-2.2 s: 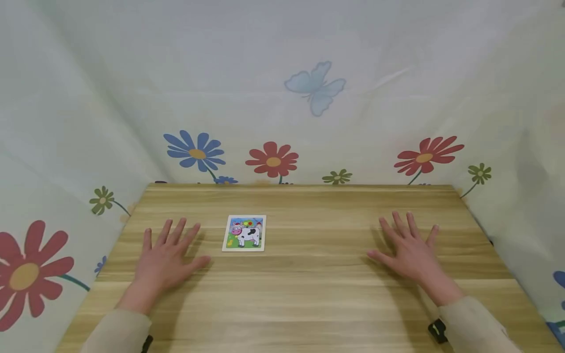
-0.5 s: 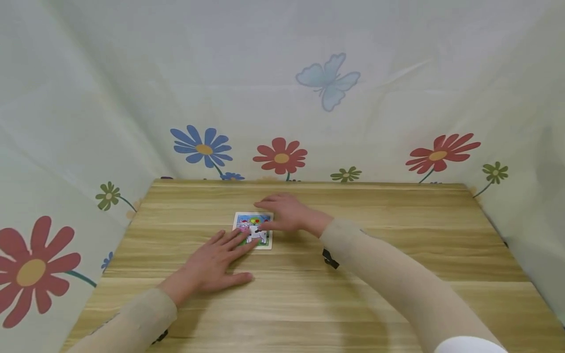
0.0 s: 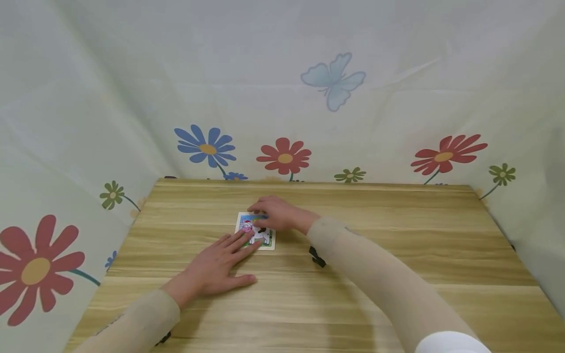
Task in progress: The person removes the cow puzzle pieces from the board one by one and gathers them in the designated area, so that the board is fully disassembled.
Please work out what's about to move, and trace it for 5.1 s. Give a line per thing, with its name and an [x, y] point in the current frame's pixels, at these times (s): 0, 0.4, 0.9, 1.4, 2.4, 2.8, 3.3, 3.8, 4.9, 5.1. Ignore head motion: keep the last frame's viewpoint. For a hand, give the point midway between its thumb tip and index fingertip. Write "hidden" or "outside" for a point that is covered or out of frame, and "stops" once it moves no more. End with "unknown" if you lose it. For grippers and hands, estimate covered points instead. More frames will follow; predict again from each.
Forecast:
blue puzzle piece with cow's ear: [245, 219] [245, 219] [245, 219] [245, 218] [244, 218] [244, 218] [245, 218] [245, 218] [306, 211] [309, 211]
right hand: [246, 217] [244, 216] [243, 216] [243, 215] [243, 215] [242, 216] [242, 216] [242, 214] [301, 203] [305, 205]

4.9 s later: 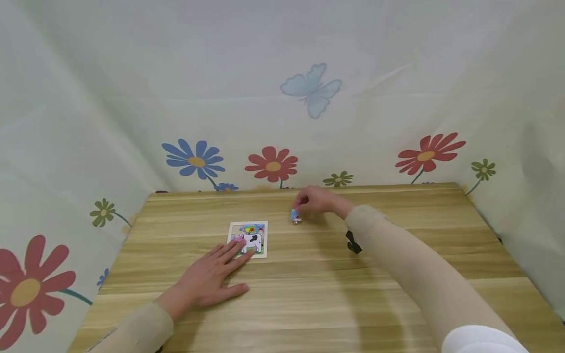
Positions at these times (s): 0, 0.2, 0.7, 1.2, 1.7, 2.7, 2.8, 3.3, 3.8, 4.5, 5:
right hand: [291, 209] [295, 210] [290, 215] [291, 215] [270, 217] [245, 226] stops

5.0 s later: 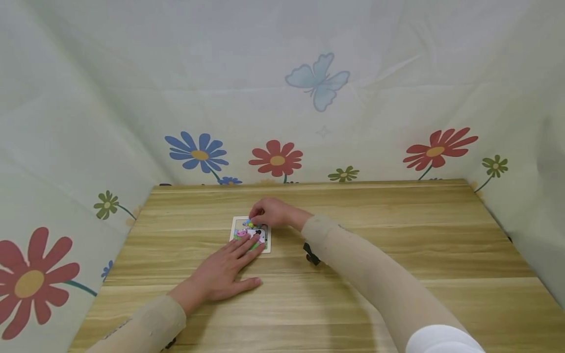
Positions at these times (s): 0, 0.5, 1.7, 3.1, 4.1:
puzzle piece with yellow sunflower: [249, 224] [248, 224] [248, 226] [316, 214] [317, 216]
right hand: [247, 219] [244, 220] [246, 222] [312, 211] [311, 213]

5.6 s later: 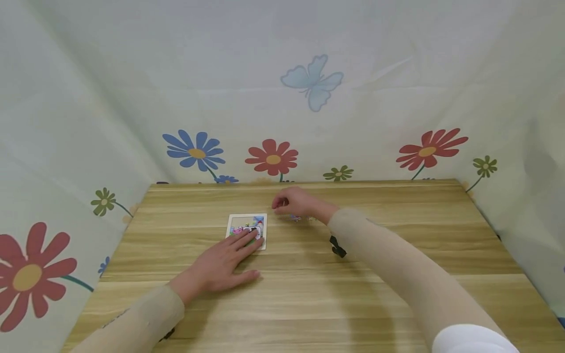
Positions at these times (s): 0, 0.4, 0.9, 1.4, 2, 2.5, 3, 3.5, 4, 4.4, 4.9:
blue puzzle piece with red barn: [259, 221] [259, 221] [258, 221] [258, 222] [257, 221] [259, 220] [266, 213] [308, 208] [333, 214] stops
right hand: [270, 209] [255, 215] [253, 219] [253, 218] [252, 216] [253, 215] [262, 208] [302, 202] [326, 208] stops

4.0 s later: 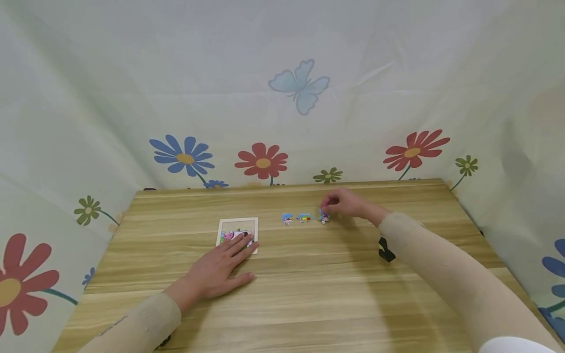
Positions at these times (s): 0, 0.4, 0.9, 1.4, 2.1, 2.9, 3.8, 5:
right hand: [316, 209] [316, 212] [314, 212] [314, 213] [314, 213] [293, 207] [230, 221] [220, 229]

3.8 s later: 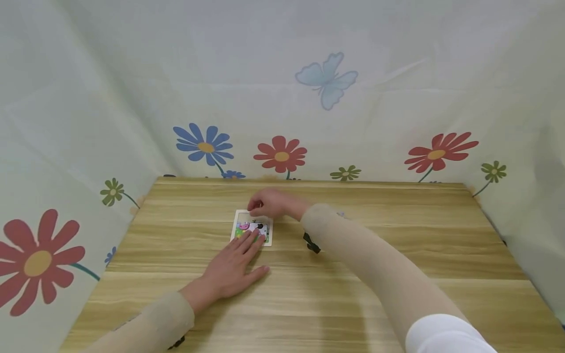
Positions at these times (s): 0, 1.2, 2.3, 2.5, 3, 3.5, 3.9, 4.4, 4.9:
puzzle piece with pink cow snout: [244, 227] [244, 226] [256, 211] [274, 209] [300, 221] [301, 226] stops
right hand: [246, 212] [237, 220] [250, 207] [266, 205] [292, 217] [293, 222] [295, 224] [299, 229] [300, 227]

